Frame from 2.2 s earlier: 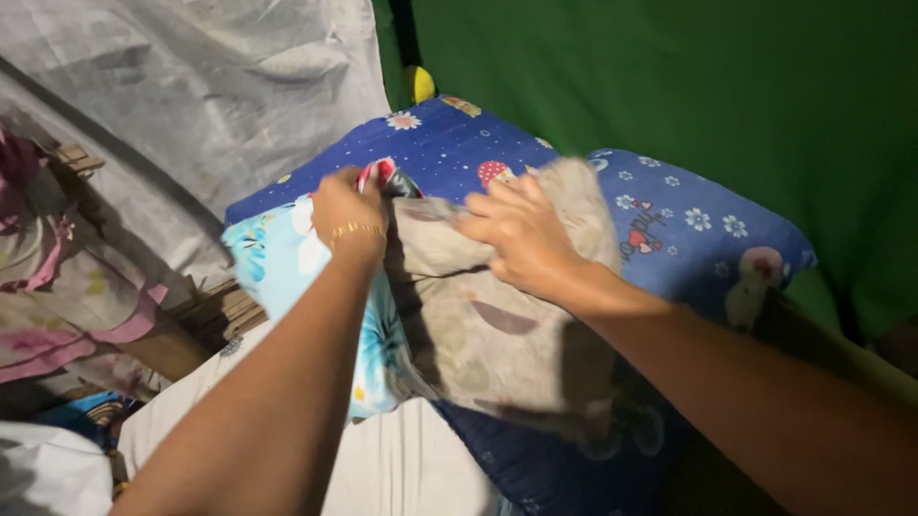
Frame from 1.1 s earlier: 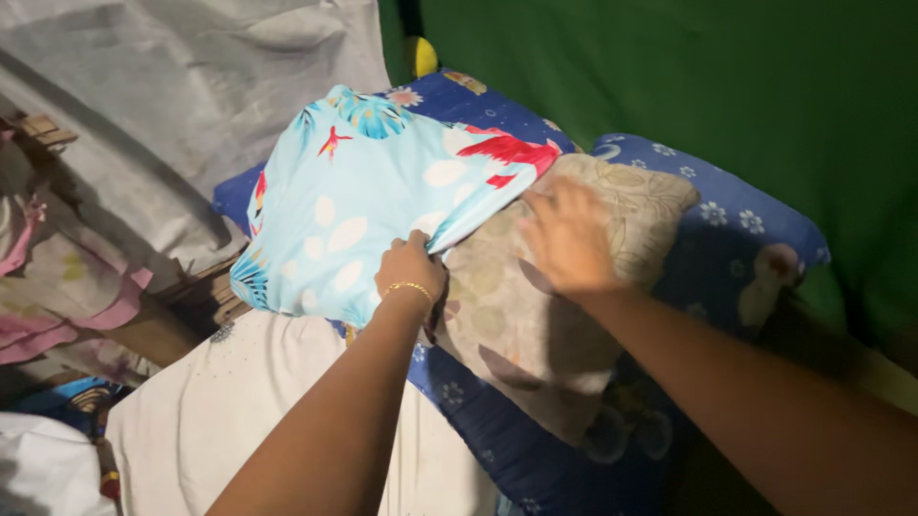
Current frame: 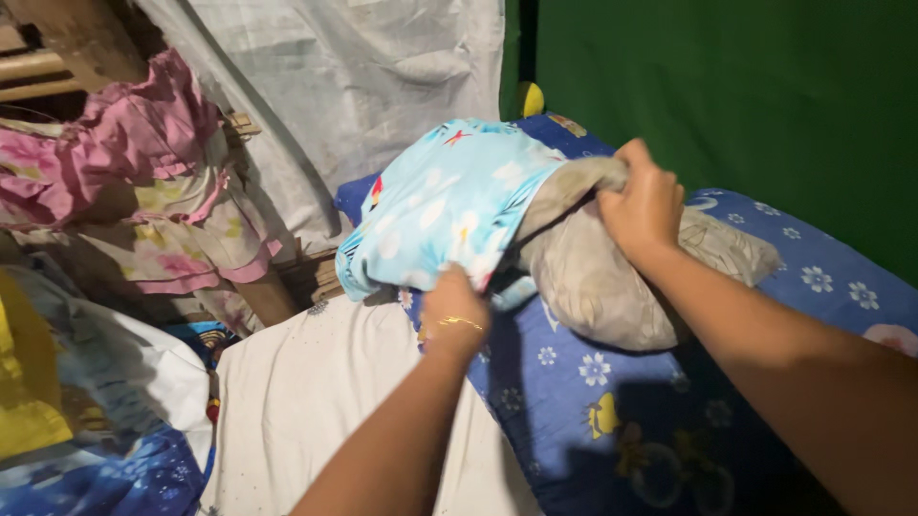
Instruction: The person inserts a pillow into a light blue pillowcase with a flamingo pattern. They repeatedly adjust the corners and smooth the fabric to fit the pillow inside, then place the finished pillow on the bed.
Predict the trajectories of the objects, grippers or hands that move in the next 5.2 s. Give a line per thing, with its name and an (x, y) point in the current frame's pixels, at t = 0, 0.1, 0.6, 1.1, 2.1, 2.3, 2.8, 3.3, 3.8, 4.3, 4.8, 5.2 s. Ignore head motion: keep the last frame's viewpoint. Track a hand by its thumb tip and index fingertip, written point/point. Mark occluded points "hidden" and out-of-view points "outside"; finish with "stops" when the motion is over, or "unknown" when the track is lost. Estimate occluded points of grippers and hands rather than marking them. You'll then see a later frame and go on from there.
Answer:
light blue flamingo pillowcase: (438, 208) (445, 208) (472, 242) (470, 244) (415, 244) (413, 235) (457, 227) (473, 230) (494, 226) (507, 234) (510, 232) (497, 226)
beige leaf-patterned pillow: (617, 258) (615, 250) (646, 302) (629, 321) (587, 317) (570, 321) (633, 284) (649, 267) (659, 251) (684, 258) (679, 259) (674, 232)
left hand: (479, 292)/(461, 273) (533, 277)/(521, 253) (585, 292)/(583, 271) (563, 293)/(530, 264) (550, 139)/(538, 131) (581, 118)/(575, 124) (601, 215)/(588, 136) (572, 276)/(537, 228) (602, 296)/(575, 269) (588, 279)/(578, 269) (571, 286)/(556, 291) (578, 227)/(565, 222)
right hand: (608, 184)/(617, 161) (607, 167)/(621, 152) (553, 327)/(550, 272) (638, 272)/(687, 221) (542, 243)/(538, 220) (526, 213)/(529, 202) (627, 161)/(688, 144) (623, 256)/(705, 236) (662, 242)/(681, 237) (691, 296)/(734, 225) (659, 358)/(701, 252) (633, 350)/(709, 250)

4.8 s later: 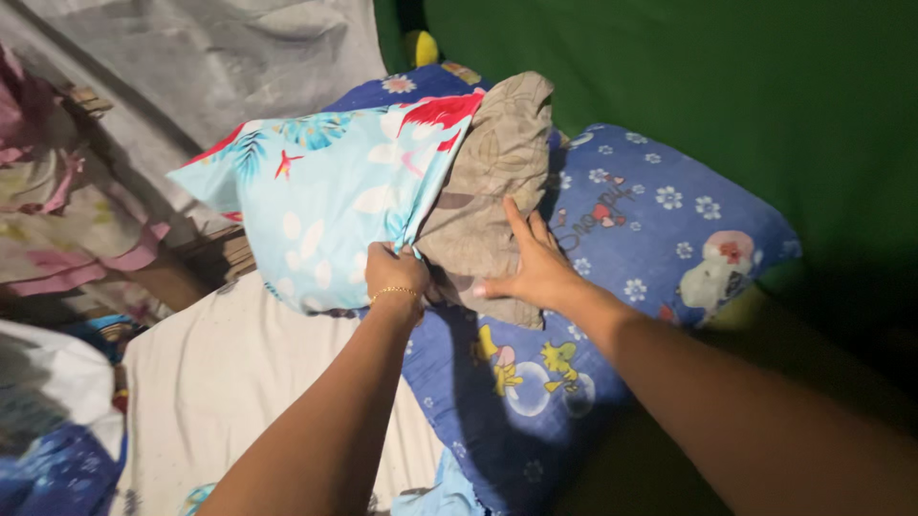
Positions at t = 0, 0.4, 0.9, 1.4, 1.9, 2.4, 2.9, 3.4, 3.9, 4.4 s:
light blue flamingo pillowcase: (337, 201) (312, 197) (236, 232) (54, 406) (214, 422) (203, 331) (249, 363) (256, 363) (262, 352) (252, 339)
beige leaf-patterned pillow: (488, 204) (476, 179) (392, 173) (278, 235) (306, 289) (222, 132) (208, 199) (214, 209) (196, 210) (181, 166)
left hand: (408, 245)/(397, 251) (393, 186)/(383, 183) (315, 268)/(278, 250) (130, 182)/(130, 160) (237, 278)/(182, 235) (104, 109)/(87, 89) (104, 221)/(100, 217) (74, 253)/(110, 244) (51, 318)/(139, 318) (82, 248)/(95, 242)
right hand: (481, 298)/(508, 194) (462, 295)/(506, 191) (393, 186)/(402, 160) (207, 203)/(223, 193) (246, 195)/(241, 206) (305, 261)/(376, 151) (351, 232)/(348, 241) (367, 236)/(349, 257) (364, 189)/(343, 192) (354, 191)/(341, 197)

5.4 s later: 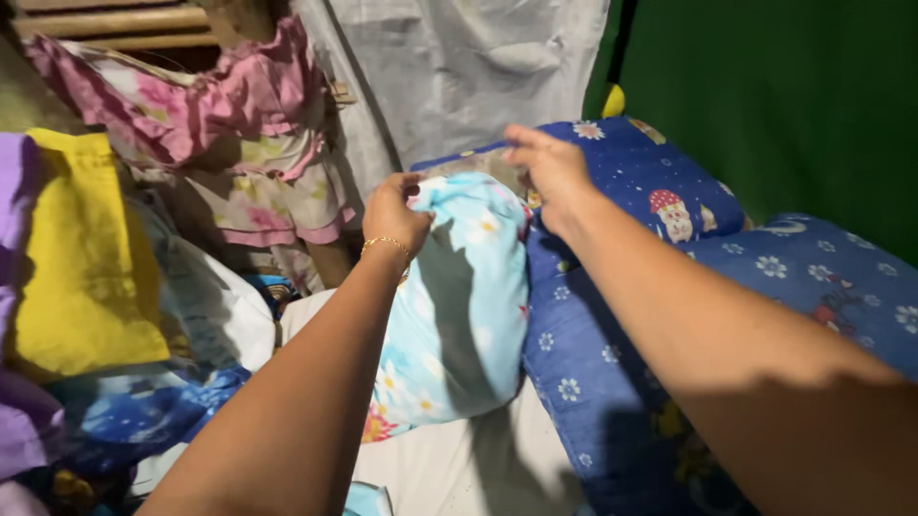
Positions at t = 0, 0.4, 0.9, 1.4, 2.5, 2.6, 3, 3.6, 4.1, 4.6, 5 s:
light blue flamingo pillowcase: (456, 301) (443, 294) (438, 289) (432, 286) (473, 288) (477, 289) (491, 274) (478, 311) (484, 321) (468, 308) (488, 322)
beige leaf-patterned pillow: (480, 165) (457, 156) (459, 147) (446, 156) (430, 133) (433, 134) (447, 91) (444, 153) (491, 159) hidden hidden
left hand: (430, 216)/(418, 183) (423, 213)/(405, 184) (384, 214)/(376, 191) (401, 210)/(392, 179) (447, 167)/(441, 158) (448, 163)/(441, 165) (496, 110)/(498, 119) (461, 193)/(463, 206) (499, 186)/(484, 197) (467, 156)/(482, 163) (468, 206)/(461, 208)
right hand: (510, 156)/(507, 131) (506, 194)/(517, 163) (484, 202)/(505, 171) (464, 210)/(469, 204) (544, 178)/(534, 187) (549, 172)/(540, 181) (546, 126)/(552, 108) (521, 203)/(526, 205) (534, 213)/(514, 203) (506, 194)/(494, 144) (515, 219)/(499, 209)

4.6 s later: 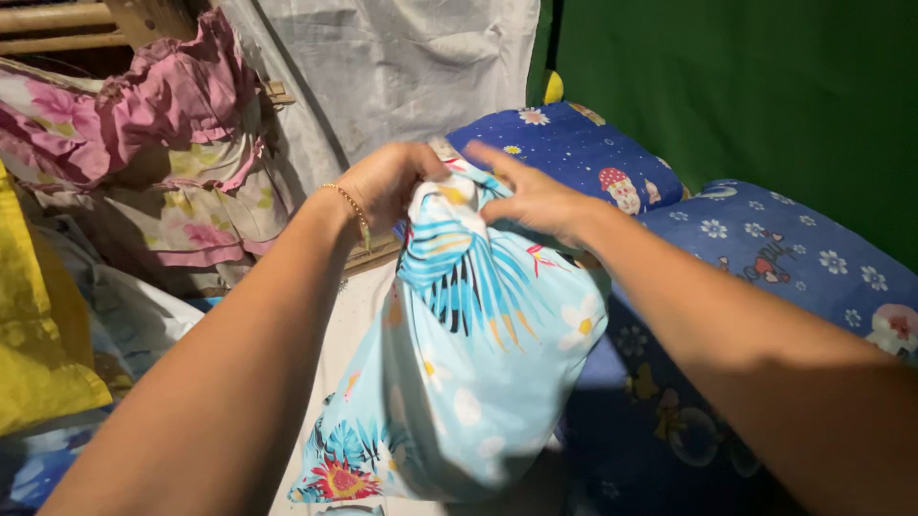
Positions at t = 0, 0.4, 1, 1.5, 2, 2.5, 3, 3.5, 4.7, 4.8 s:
light blue flamingo pillowcase: (459, 337) (476, 344) (436, 310) (472, 276) (557, 340) (536, 348) (533, 344) (528, 323) (509, 328) (509, 330)
beige leaf-patterned pillow: hidden hidden hidden hidden (613, 242) (573, 249) (586, 240) hidden hidden hidden
left hand: (445, 176)/(460, 182) (442, 223)/(435, 226) (383, 130)/(404, 150) (475, 160)/(502, 157) (549, 239)/(537, 211) (507, 245)/(497, 225) (587, 270)/(540, 244) (499, 190)/(509, 183) (541, 207)/(531, 177) (575, 239)/(555, 228)
right hand: (489, 212)/(471, 160) (498, 237)/(480, 227) (517, 207)/(514, 207) (538, 156)/(529, 185) (716, 251)/(712, 233) (593, 242)/(607, 216) (614, 187)/(614, 176) (657, 273)/(662, 258) (607, 248)/(611, 238) (596, 248)/(598, 247)

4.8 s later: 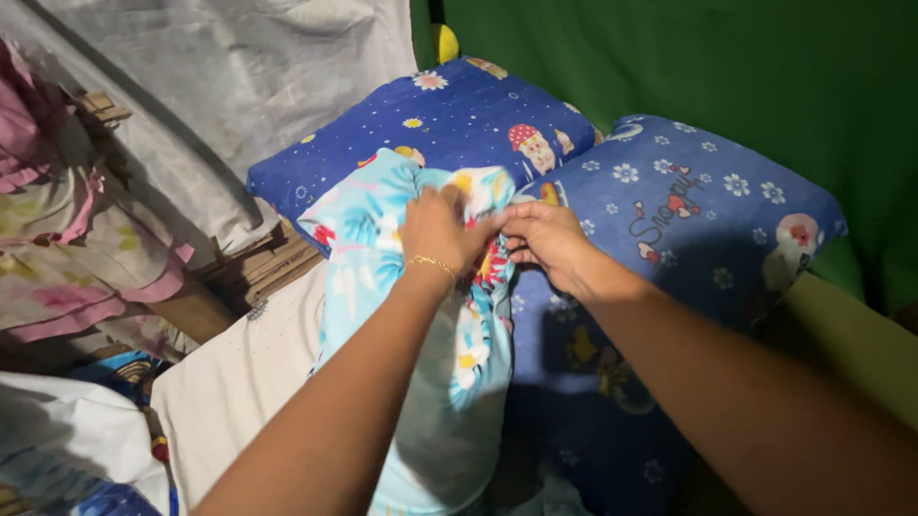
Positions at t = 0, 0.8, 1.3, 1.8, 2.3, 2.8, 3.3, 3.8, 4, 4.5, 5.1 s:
light blue flamingo pillowcase: (438, 330) (438, 330) (441, 348) (440, 351) (434, 352) (431, 347) (428, 340) (427, 319) (421, 316) (412, 312) (451, 203)
left hand: (481, 218)/(458, 210) (480, 293)/(481, 281) (409, 251)/(414, 209) (427, 307)/(420, 290) (415, 248)/(410, 258) (417, 255)/(416, 252) (361, 182)/(367, 179) (475, 330)/(458, 268) (463, 300)/(470, 226) (416, 336)/(333, 358) (503, 132)/(467, 109)
right hand: (504, 221)/(506, 218) (568, 185)/(569, 175) (508, 302)/(509, 274) (436, 237)/(462, 225) (463, 242)/(471, 241) (439, 219)/(447, 235) (455, 243)/(459, 232) (500, 272)/(506, 246) (505, 188)/(494, 171) (495, 274)/(512, 197) (655, 170)/(661, 175)

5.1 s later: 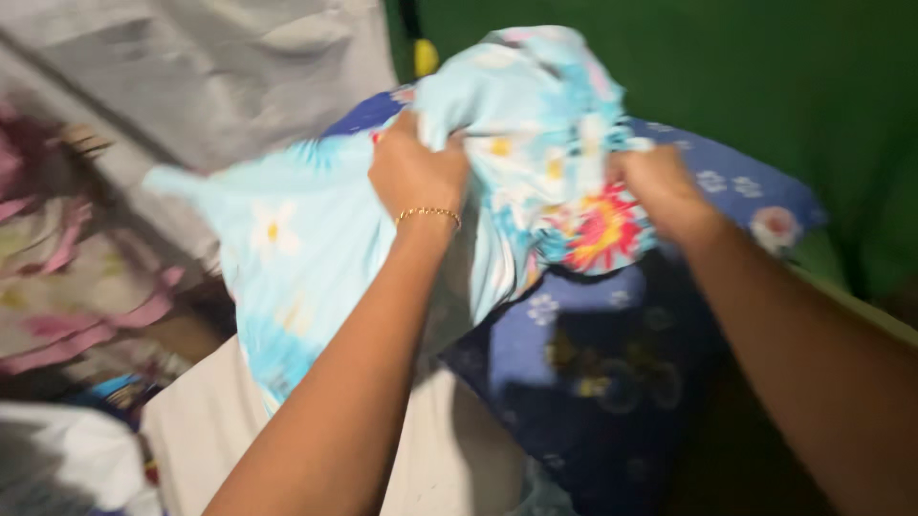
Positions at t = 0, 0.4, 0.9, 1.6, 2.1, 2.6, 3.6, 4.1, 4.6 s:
light blue flamingo pillowcase: (416, 215) (471, 224) (486, 232) (478, 233) (498, 264) (480, 286) (470, 212) (473, 201) (548, 197)
left hand: (461, 143)/(423, 121) (530, 260)/(497, 204) (546, 261)/(510, 194) (548, 244)/(539, 194) (445, 233)/(441, 206) (398, 276)/(366, 240) (502, 246)/(482, 203) (464, 242)/(455, 212) (511, 127)/(495, 125)
right hand: (617, 172)/(624, 175) (544, 247)/(564, 184) (630, 200)/(661, 178) (604, 219)/(595, 210) (594, 166)/(595, 102) (562, 194)/(566, 163) (517, 205)/(528, 153) (637, 212)/(669, 200) (778, 125)/(774, 126)

